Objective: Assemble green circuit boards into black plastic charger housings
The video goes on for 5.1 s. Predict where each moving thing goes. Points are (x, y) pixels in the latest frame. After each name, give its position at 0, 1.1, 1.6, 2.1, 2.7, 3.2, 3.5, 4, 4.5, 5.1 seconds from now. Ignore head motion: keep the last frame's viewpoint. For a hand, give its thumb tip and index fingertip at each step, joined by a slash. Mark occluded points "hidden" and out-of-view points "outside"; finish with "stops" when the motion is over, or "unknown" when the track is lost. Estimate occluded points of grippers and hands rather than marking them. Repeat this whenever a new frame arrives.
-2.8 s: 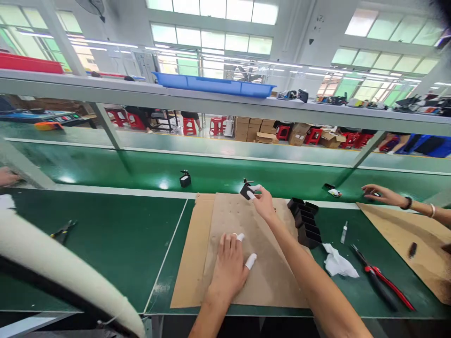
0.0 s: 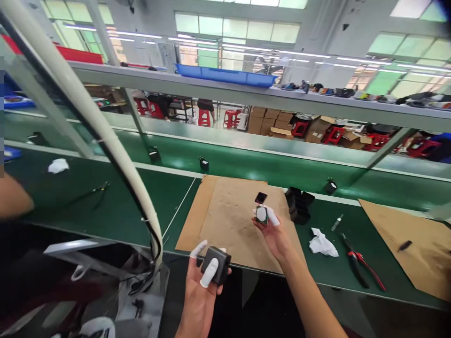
green circuit board with plug cap: (261, 214) (280, 287) (288, 291) (271, 290) (267, 292) (263, 295) (262, 297) (259, 296) stops
black plastic charger housing: (216, 266) (245, 298) (247, 299) (243, 309) (243, 307) (242, 308) (242, 309) (241, 310) (241, 309) (245, 307)
left hand: (213, 260)/(207, 246) (253, 296)/(244, 268) (263, 302)/(247, 269) (267, 310)/(250, 275) (267, 308)/(251, 276) (268, 313)/(251, 277) (264, 313)/(250, 279) (261, 317)/(248, 281) (261, 312)/(247, 281) (262, 315)/(254, 281)
right hand: (268, 210)/(260, 209) (296, 314)/(286, 262) (300, 330)/(292, 272) (270, 327)/(280, 273) (263, 329)/(272, 275) (261, 329)/(269, 277) (260, 329)/(268, 279) (258, 328)/(264, 279) (262, 327)/(265, 281) (260, 317)/(264, 279)

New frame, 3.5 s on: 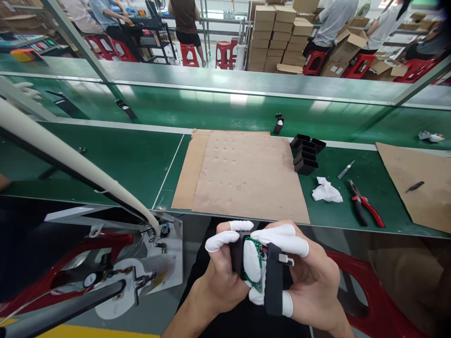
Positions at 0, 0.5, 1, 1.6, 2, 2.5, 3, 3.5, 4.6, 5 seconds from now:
green circuit board with plug cap: (253, 264) (250, 261) (253, 261) (252, 256) (243, 244) (240, 226) hidden hidden hidden hidden
black plastic charger housing: (237, 255) (237, 255) (239, 255) (242, 256) (241, 256) (244, 247) (253, 235) (257, 228) stops
left hand: (258, 265)/(240, 241) (255, 266)/(238, 241) (254, 262)/(239, 238) (256, 265)/(246, 241) (254, 260)/(243, 232) (240, 261)/(241, 224) (246, 234)/(246, 223) (265, 249)/(251, 225) stops
right hand: (252, 286)/(262, 244) (250, 284)/(257, 242) (254, 284)/(258, 243) (252, 274)/(258, 241) (263, 269)/(265, 232) (254, 273)/(261, 228) (254, 213)/(253, 201) (261, 215)/(259, 203) (266, 213)/(265, 207) (266, 213)/(265, 207)

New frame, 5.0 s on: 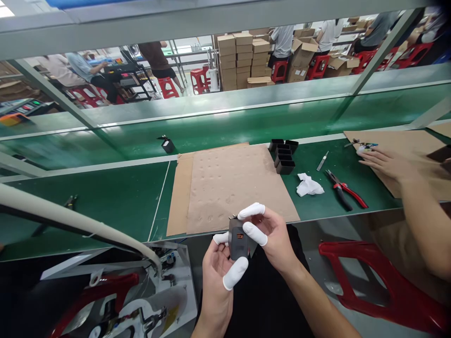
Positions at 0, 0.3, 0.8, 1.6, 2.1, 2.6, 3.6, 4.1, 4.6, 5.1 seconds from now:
green circuit board with plug cap: hidden hidden (233, 237) (229, 252) hidden hidden (237, 236) (265, 252) (251, 282) (244, 280)
black plastic charger housing: (239, 239) (235, 234) (230, 244) (220, 253) (226, 263) (230, 266) (230, 245) (231, 252) (234, 268) (231, 269)
left hand: (248, 258)/(234, 238) (240, 248)/(228, 228) (234, 252)/(217, 232) (219, 256)/(230, 236) (217, 276)/(225, 264) (221, 274)/(229, 267) (243, 237)/(242, 222) (245, 250)/(233, 232) (252, 263)/(234, 241) (254, 272)/(233, 240)
right hand: (241, 224)/(242, 218) (243, 232)/(242, 219) (224, 256)/(240, 212) (244, 252)/(228, 257) (245, 259)/(240, 277) (246, 260)/(244, 275) (265, 228)/(270, 202) (265, 275)/(291, 214) (262, 315)/(279, 232) unknown

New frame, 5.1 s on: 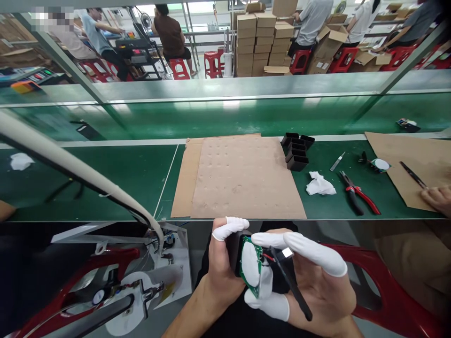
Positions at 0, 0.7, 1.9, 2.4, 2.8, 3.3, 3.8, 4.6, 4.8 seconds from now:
green circuit board with plug cap: (256, 269) (246, 265) (244, 256) (237, 235) (214, 200) (221, 190) stops
black plastic charger housing: (239, 255) (236, 256) (234, 250) (238, 243) (219, 210) (219, 189) (221, 191) (221, 196) (221, 196)
left hand: (262, 262)/(243, 228) (264, 267)/(245, 230) (256, 253)/(243, 228) (251, 240)/(243, 218) (218, 206)/(214, 199) (224, 195)/(219, 187) (223, 198)/(218, 187) (225, 199)/(218, 190) (223, 200)/(223, 191)

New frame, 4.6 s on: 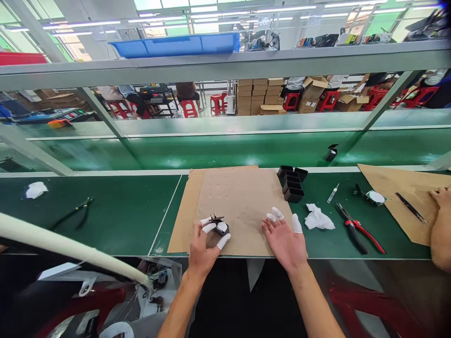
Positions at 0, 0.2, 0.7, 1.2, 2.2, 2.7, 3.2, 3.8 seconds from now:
green circuit board with plug cap: (222, 227) (222, 227) (214, 223) (216, 225) (231, 223) (250, 221) (262, 220) (261, 224)
black plastic charger housing: (221, 230) (221, 230) (215, 226) (216, 226) (229, 226) (248, 222) (258, 221) (257, 224)
left hand: (225, 234)/(218, 224) (223, 235)/(223, 226) (218, 230)/(213, 223) (219, 230)/(217, 224) (231, 233)/(222, 216) (239, 238)/(222, 211) (235, 233)/(223, 212) (235, 232)/(229, 216)
right hand: (293, 213)/(277, 209) (292, 213)/(276, 210) (292, 212)/(277, 209) (292, 212)/(277, 209) (253, 229)/(253, 216) (252, 231)/(245, 222) (259, 234)/(254, 223) (261, 235)/(256, 224)

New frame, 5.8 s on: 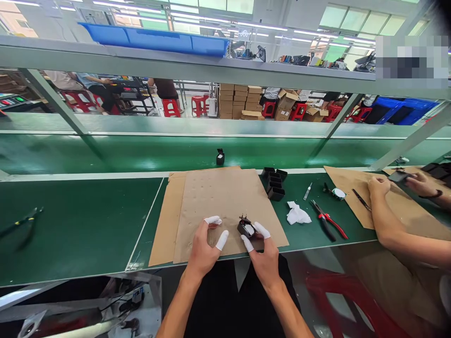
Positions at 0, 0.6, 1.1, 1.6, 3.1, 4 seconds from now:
green circuit board with plug cap: (249, 228) (247, 226) hidden hidden (251, 214) hidden
black plastic charger housing: (246, 230) (245, 228) (261, 226) (262, 221) (249, 216) hidden
right hand: (247, 236)/(253, 224) (248, 233)/(250, 224) (271, 229)/(271, 225) (264, 228)/(265, 221) unknown

